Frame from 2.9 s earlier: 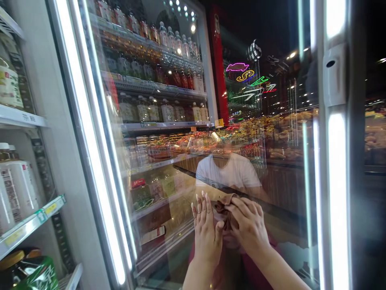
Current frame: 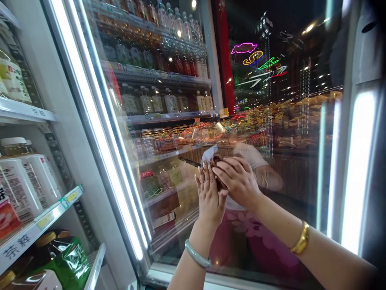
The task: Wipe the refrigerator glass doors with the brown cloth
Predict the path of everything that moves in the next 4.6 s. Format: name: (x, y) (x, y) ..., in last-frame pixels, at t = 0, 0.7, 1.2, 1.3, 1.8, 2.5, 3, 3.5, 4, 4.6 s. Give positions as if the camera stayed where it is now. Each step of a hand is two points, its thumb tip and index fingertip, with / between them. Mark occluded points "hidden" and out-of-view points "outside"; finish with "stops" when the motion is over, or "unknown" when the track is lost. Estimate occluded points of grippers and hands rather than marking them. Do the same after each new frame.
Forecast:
brown cloth: (221, 169) (240, 161) (277, 137) (263, 150) (289, 155) (277, 164) (283, 188) (288, 196) (290, 205) (295, 215)
left hand: (225, 192)/(210, 168) (243, 186)/(225, 161) (249, 184)/(233, 158) unknown
right hand: (220, 175)/(214, 168) (238, 172)/(232, 166) (265, 149)/(274, 136) (263, 161)/(265, 152) (278, 163)/(284, 155) (280, 177)/(279, 169) (284, 196)/(282, 189) (286, 203)/(288, 196) (286, 213)/(286, 207) (292, 220)/(296, 215)

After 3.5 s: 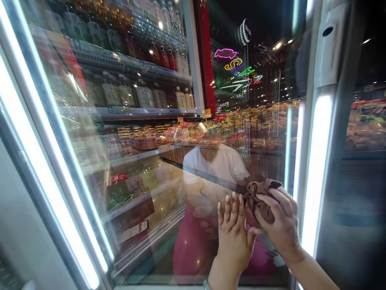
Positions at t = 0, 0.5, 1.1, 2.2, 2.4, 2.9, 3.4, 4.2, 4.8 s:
brown cloth: (259, 198) (261, 207) (265, 217) (258, 227) (256, 232) (246, 228) (251, 236) (255, 229) (255, 216)
left hand: (256, 229)/(241, 200) (255, 241)/(243, 212) (254, 246)/(244, 217) (260, 255)/(244, 223) (257, 254)/(241, 223) (246, 255)/(231, 223) (255, 269)/(236, 231) (254, 246)/(248, 217) (245, 235)/(250, 215)
right hand: (258, 205)/(260, 198) (258, 215)/(257, 210) (263, 222)/(266, 216) (259, 232)/(255, 227) (254, 242)/(248, 234) (245, 237)/(240, 231) (244, 253)/(240, 238) (251, 246)/(250, 248) (247, 236)/(247, 222)

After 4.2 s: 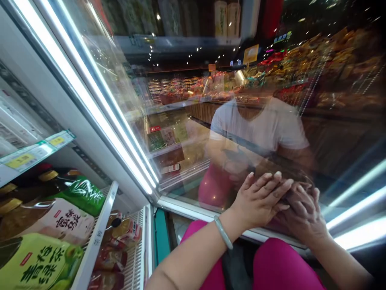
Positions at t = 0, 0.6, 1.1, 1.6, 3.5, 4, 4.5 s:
brown cloth: (289, 193) (298, 183) (309, 142) (328, 92) hidden hidden (334, 106)
left hand: (285, 207)/(288, 181) (279, 196)/(293, 180) (285, 175)/(292, 140) (295, 129)/(308, 88) unknown
right hand: (276, 204)/(275, 205) (276, 196)/(282, 186) (283, 169)/(290, 156) (292, 132)/(299, 111) unknown

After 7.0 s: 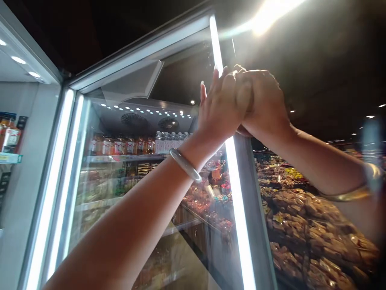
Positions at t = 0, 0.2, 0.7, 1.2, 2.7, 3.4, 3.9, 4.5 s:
brown cloth: (242, 97) (253, 116) (257, 120) (249, 78) (305, 220) hidden hidden hidden
white-framed glass refrigerator door: (154, 230) (154, 230) (146, 227) (152, 254) outside outside hidden hidden
left hand: (245, 92)/(240, 83) (257, 118)/(248, 97) (265, 115)/(258, 101) (265, 73)/(243, 73) (346, 287)/(276, 216) unknown
right hand: (235, 100)/(234, 91) (247, 126)/(247, 109) (245, 123)/(255, 106) (240, 79)/(240, 77) (329, 284)/(304, 243) unknown

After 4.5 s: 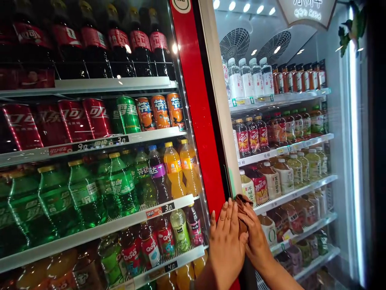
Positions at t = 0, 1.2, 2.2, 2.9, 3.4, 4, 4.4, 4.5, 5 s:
brown cloth: (241, 206) (199, 133) (137, 39) (148, 54) (144, 59) (122, 60) (120, 72) (112, 69) (90, 65)
white-framed glass refrigerator door: (286, 157) (245, 124) stops
left hand: (239, 232)/(237, 206) (217, 157)/(207, 109) (127, 52)/(128, 26) (146, 65)/(139, 42) (139, 70)/(135, 47) (117, 73)/(115, 52) (113, 83)/(111, 60) (105, 79)/(102, 55) (93, 79)/(85, 58)
right hand: (240, 235)/(240, 215) (200, 151)/(193, 127) (146, 56)/(147, 34) (151, 53)/(148, 35) (150, 52)/(148, 36) (143, 67)/(131, 46) (133, 62)/(131, 40) (127, 62)/(127, 37) (115, 71)/(108, 50)

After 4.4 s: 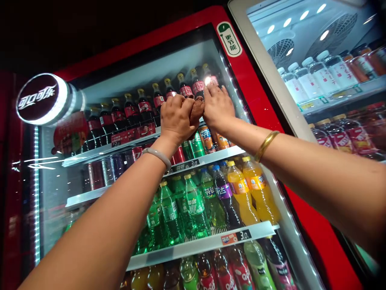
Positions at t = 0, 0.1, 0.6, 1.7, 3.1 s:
brown cloth: (197, 110) (192, 109) (181, 111) (179, 117) (168, 121)
left hand: (193, 119)/(193, 103) (189, 117)/(187, 102) (182, 119)/(179, 107) (180, 126)/(175, 113) (174, 132)/(166, 117)
right hand: (206, 99)/(202, 86) (202, 101)/(200, 85) (196, 110)/(189, 98) (196, 110)/(189, 99) (195, 116)/(191, 103)

